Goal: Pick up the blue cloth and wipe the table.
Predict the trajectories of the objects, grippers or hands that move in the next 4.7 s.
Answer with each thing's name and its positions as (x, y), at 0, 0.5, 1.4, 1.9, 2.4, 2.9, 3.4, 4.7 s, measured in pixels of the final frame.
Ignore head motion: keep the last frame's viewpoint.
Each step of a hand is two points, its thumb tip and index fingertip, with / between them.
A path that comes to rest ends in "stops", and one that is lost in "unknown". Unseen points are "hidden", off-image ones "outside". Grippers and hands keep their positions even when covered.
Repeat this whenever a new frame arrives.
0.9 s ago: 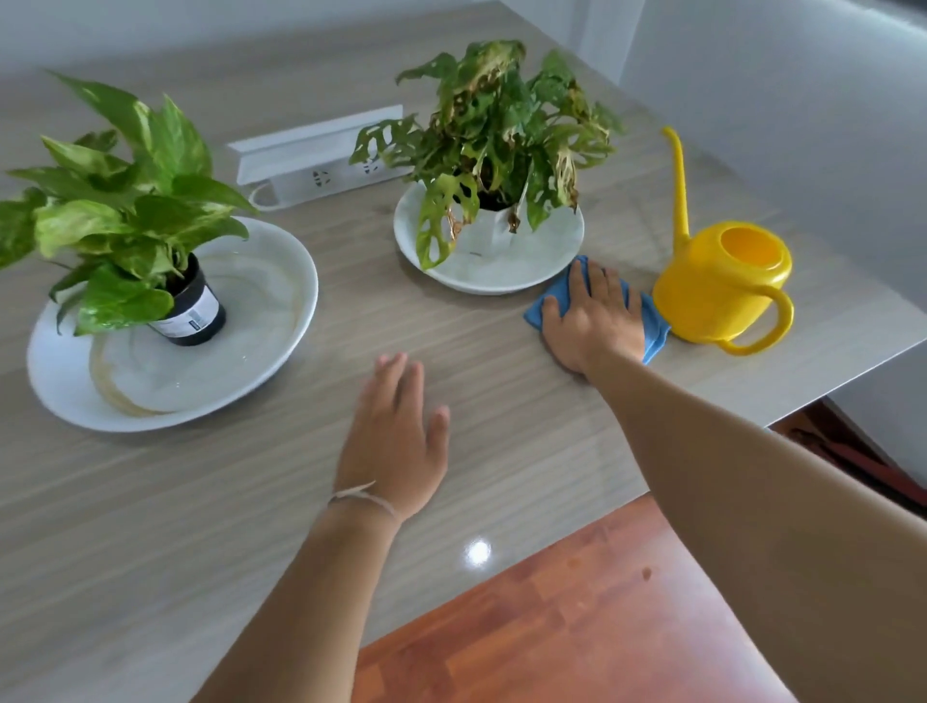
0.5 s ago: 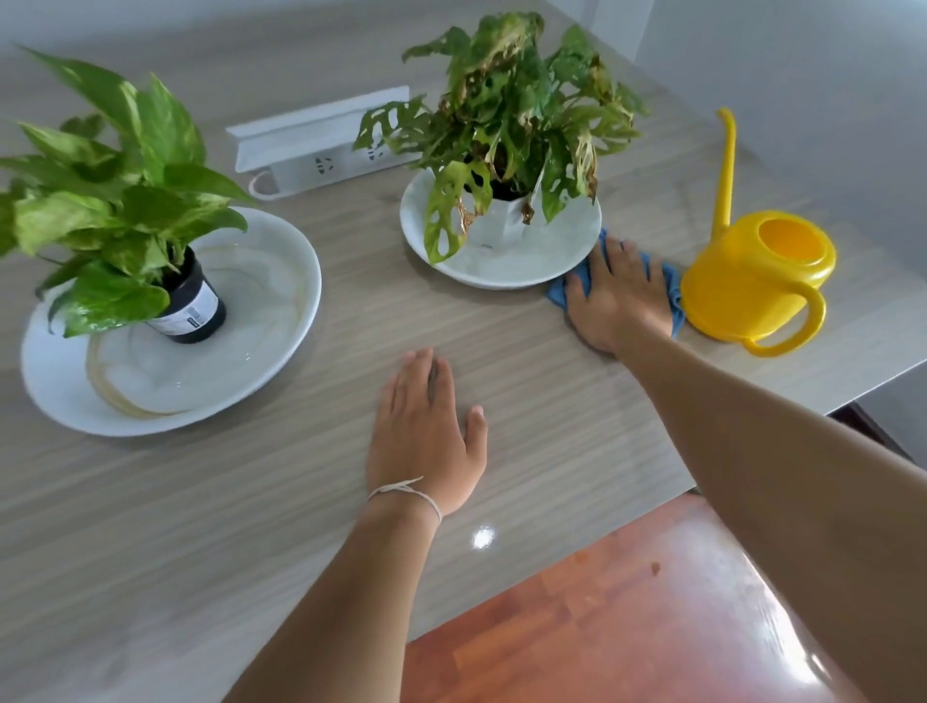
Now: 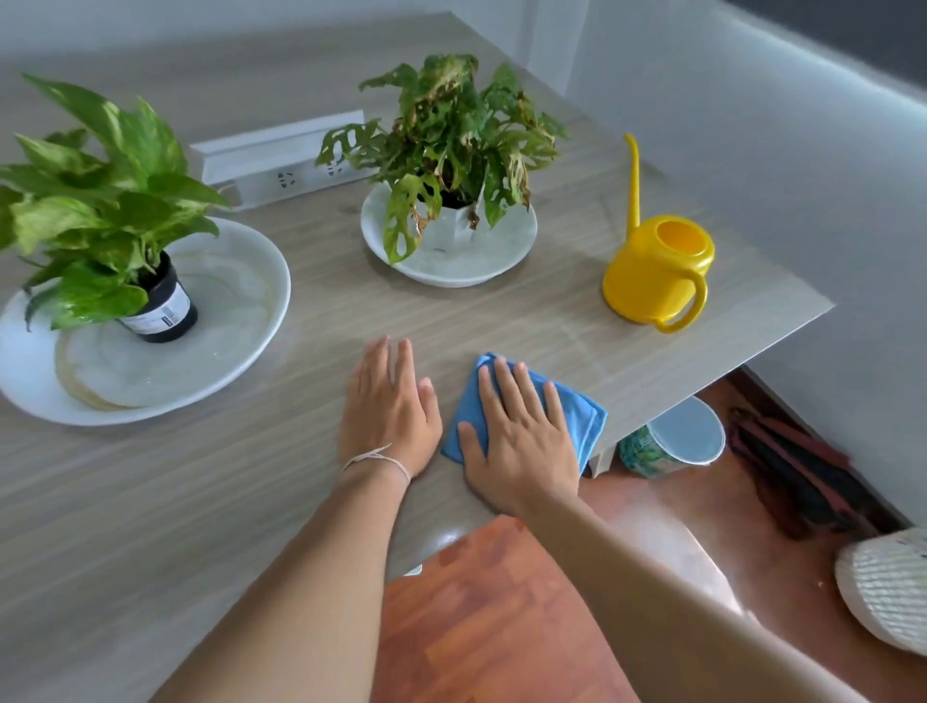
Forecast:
blue cloth: (523, 417) (552, 348) (548, 286) (534, 406) (600, 345) (605, 343) (512, 435) (219, 566)
left hand: (421, 383)/(396, 344) (426, 386)/(403, 346) (430, 386)/(409, 349) (421, 395)/(401, 361) (422, 392)/(403, 359) (423, 391)/(404, 358) (307, 492)/(314, 460) outside
right hand: (467, 420)/(490, 367) (501, 336)/(525, 297) (510, 277)/(531, 247) (479, 404)/(505, 355) (552, 327)/(580, 293) (558, 324)/(584, 292) (451, 427)/(487, 378) (131, 608)/(175, 507)

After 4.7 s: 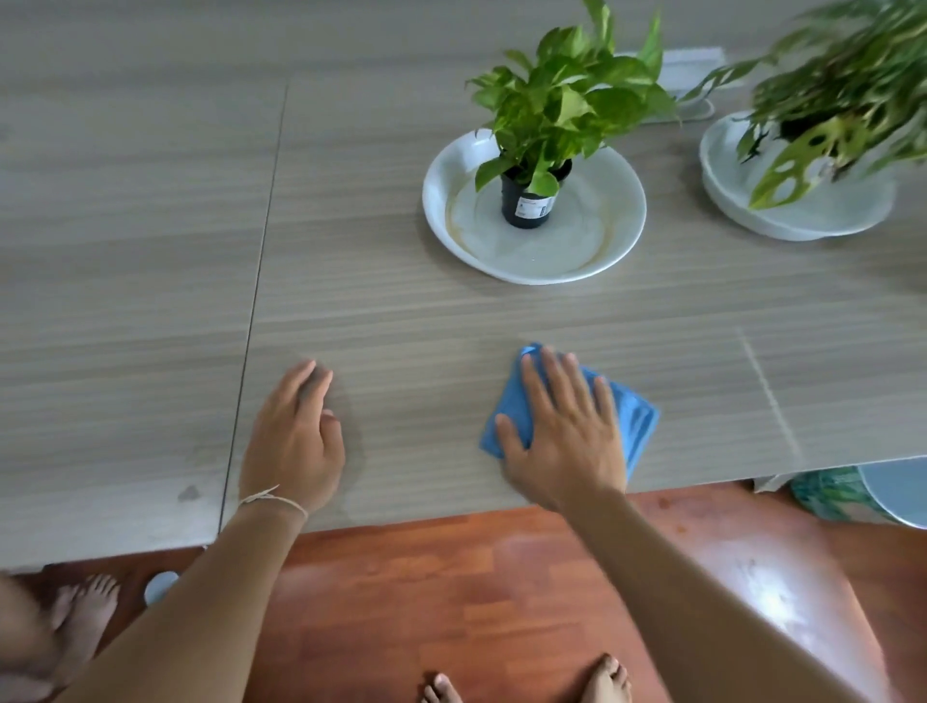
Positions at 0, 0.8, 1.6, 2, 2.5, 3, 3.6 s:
blue cloth: (569, 415) (737, 286) (588, 381) (443, 380) (356, 240) (356, 315) (363, 408)
left hand: (321, 411)/(322, 376) (325, 407)/(335, 362) (329, 409)/(323, 373) (320, 416)/(301, 366) (314, 410)/(299, 354) (299, 409)/(291, 353) (257, 409)/(249, 366)
right hand: (506, 419)/(536, 360) (681, 277)/(702, 238) (529, 392)/(548, 334) (384, 400)/(400, 340) (300, 250)/(321, 210) (301, 334)/(311, 285) (306, 442)/(299, 377)

